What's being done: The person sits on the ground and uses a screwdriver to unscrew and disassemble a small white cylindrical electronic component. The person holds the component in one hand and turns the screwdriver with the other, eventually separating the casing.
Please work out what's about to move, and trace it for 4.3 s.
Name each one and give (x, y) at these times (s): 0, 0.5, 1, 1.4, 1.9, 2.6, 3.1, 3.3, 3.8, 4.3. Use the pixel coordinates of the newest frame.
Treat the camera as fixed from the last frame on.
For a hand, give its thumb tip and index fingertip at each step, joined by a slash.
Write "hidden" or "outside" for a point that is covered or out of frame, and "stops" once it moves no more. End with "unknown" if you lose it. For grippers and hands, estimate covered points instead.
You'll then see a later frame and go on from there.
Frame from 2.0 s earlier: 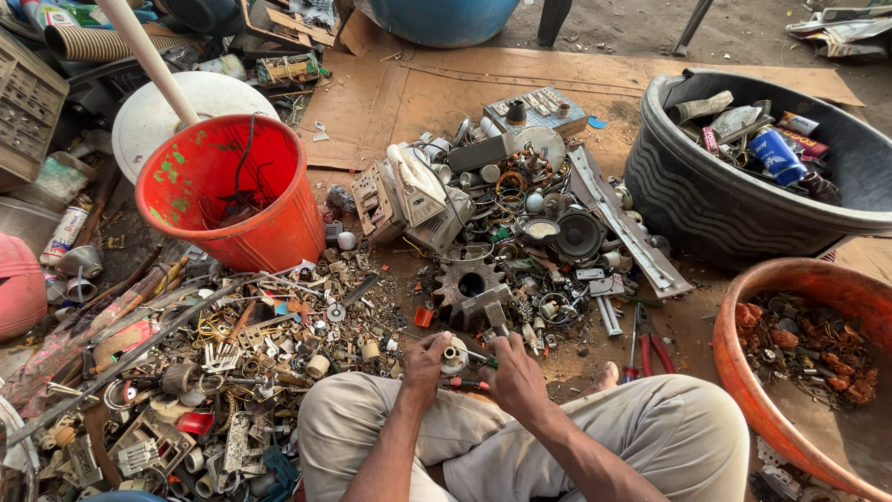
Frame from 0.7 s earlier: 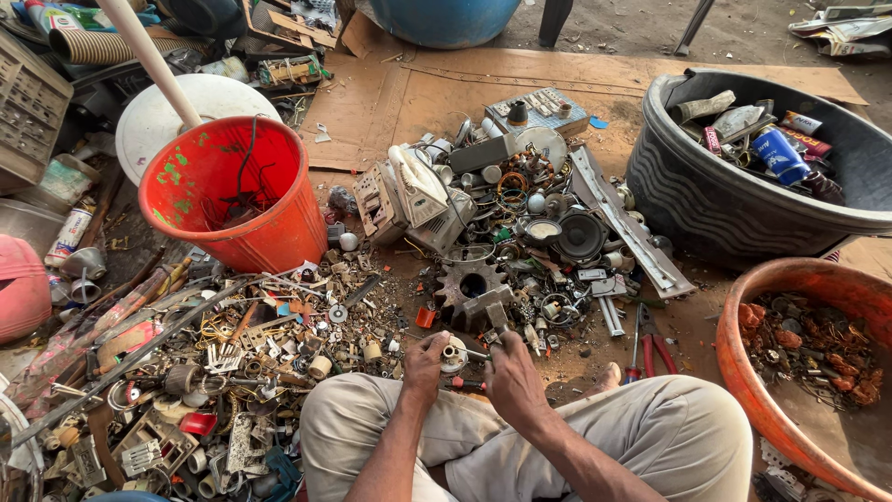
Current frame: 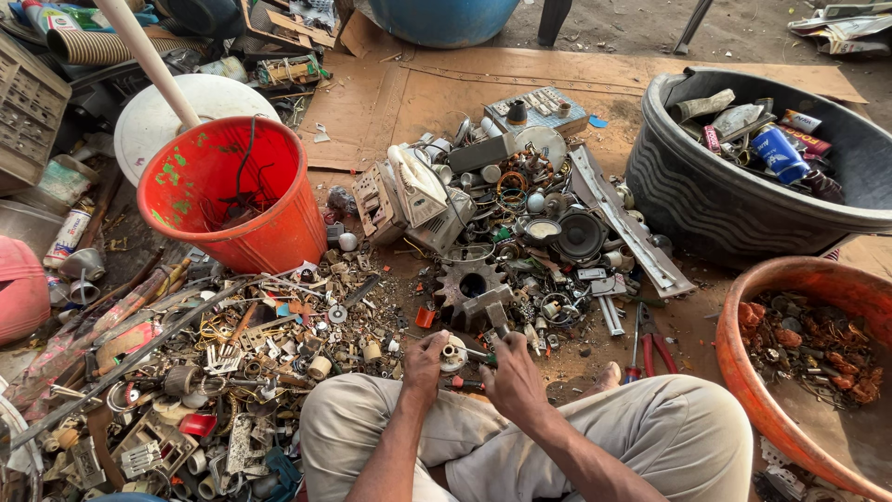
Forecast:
green-handled screwdriver: (485, 358) (482, 358) (488, 367) (492, 368) (485, 367) (484, 376) (489, 341) (482, 352) (474, 364) (475, 368)
left hand: (444, 333)/(453, 334) (444, 332)/(452, 332) (446, 337)/(453, 335) (446, 340)/(453, 339) (449, 336)/(460, 355) (449, 344)/(456, 330) (452, 349)/(451, 348) (467, 356)/(456, 347) (433, 337)/(445, 336) (434, 338)/(443, 332)
right hand: (487, 366)/(496, 352) (488, 363)/(493, 360) (487, 374)/(494, 365) (492, 373)/(497, 359) (473, 367)/(476, 357) (481, 386)/(478, 374) (478, 354)/(476, 340) (473, 358)/(468, 344) (481, 369)/(477, 358) (469, 369)/(466, 362)

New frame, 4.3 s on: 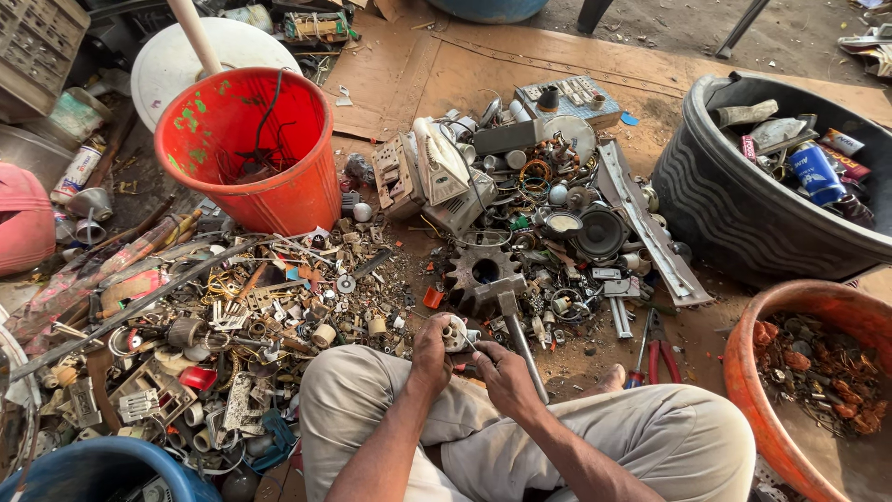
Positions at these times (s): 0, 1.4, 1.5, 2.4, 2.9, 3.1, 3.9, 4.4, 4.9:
right hand: (477, 353)/(473, 346) (477, 355)/(479, 352) (474, 351)/(471, 351) (479, 360)/(474, 354) (482, 354)/(483, 354) (482, 358)/(482, 365) (486, 359)/(498, 345) (486, 356)/(499, 337) (490, 352)/(495, 346)

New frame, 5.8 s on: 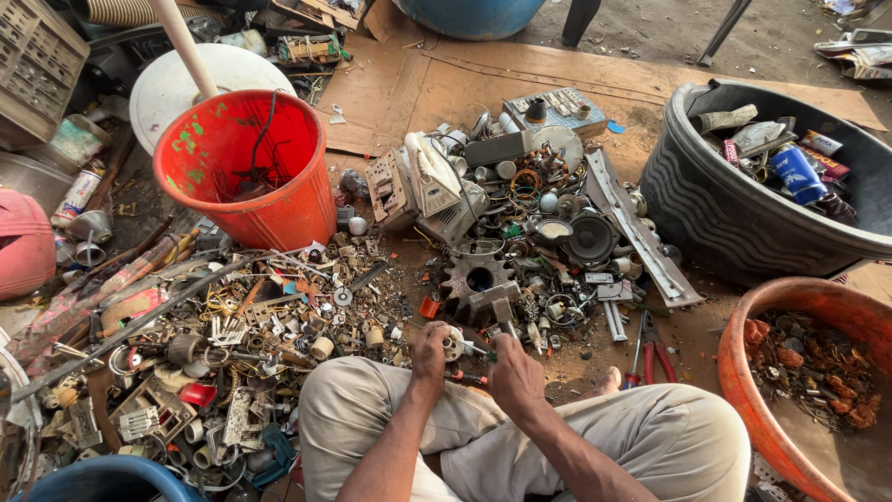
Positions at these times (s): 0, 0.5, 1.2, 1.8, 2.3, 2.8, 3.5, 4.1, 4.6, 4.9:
white round electrical socket: (452, 343) (451, 341) (450, 340) (451, 340) (454, 341) (468, 355) (472, 357) (470, 353) (474, 361) (473, 361)
green-handled screwdriver: (485, 353) (482, 351) (482, 354) (483, 353) (484, 352) (500, 338) (503, 339) (485, 354) (479, 358) (469, 372)
left hand: (444, 328)/(453, 329) (442, 326)/(450, 327) (440, 323)/(446, 323) (443, 323)/(449, 322) (444, 327)/(454, 327) (466, 339)/(475, 340) (469, 335)/(480, 337) (466, 329)/(475, 334) (473, 332)/(475, 338) (468, 330)/(468, 342)
right hand: (495, 361)/(501, 349) (481, 360)/(493, 351) (482, 359)/(486, 353) (482, 357)/(489, 353) (492, 357)/(496, 348) (487, 345)/(487, 351) (487, 350)/(485, 354) (479, 357)/(478, 346) (480, 362)/(484, 359) (473, 372)/(474, 366)

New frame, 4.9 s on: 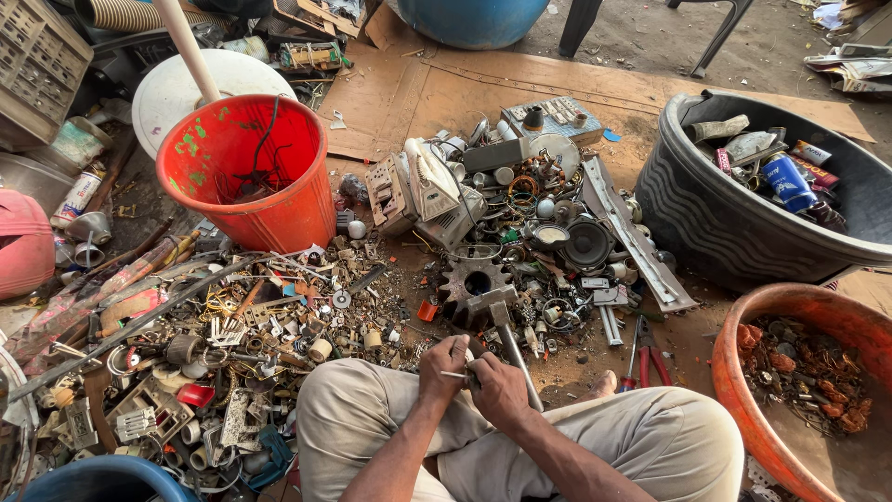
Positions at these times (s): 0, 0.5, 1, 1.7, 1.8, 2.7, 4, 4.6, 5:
white round electrical socket: (470, 365) (464, 360) (457, 355) (456, 346) (464, 349) (447, 351) (458, 356) stops
green-handled screwdriver: (466, 376) (490, 355) (484, 356) (511, 340) (495, 343) (470, 365) stops
left hand: (464, 334)/(464, 346) (448, 324)/(470, 341) (451, 331)/(462, 335) (440, 326)/(456, 325) (450, 331)/(466, 329) (435, 326)/(448, 326) (448, 334)/(463, 339) (429, 319)/(461, 338) (429, 318)/(463, 337)
right hand: (470, 377)/(471, 370) (473, 363)/(472, 348) (475, 364)/(479, 368) (494, 347)/(493, 339) (479, 354)/(475, 345) (472, 380)/(467, 366) (466, 373)/(462, 368) (476, 369)/(475, 363) (481, 368)/(479, 362)

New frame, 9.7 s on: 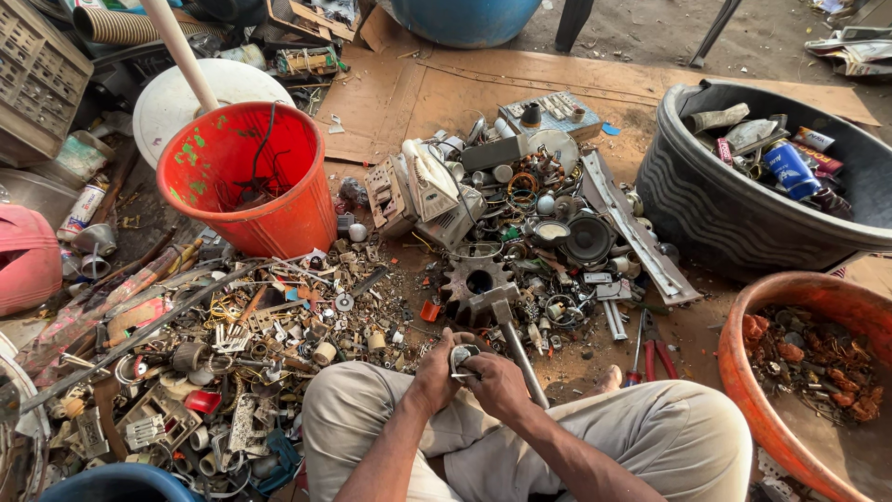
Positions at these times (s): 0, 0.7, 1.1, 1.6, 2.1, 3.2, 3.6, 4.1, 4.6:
white round electrical socket: (463, 360) (481, 354) stops
green-handled screwdriver: (467, 375) (498, 336) (510, 335) (511, 335) (511, 335) (506, 344) (511, 336) stops
left hand: (442, 331)/(471, 339) (473, 352)/(476, 342) stops
right hand: (465, 374)/(464, 366) (482, 348)/(478, 350) (487, 348)/(484, 350) stops

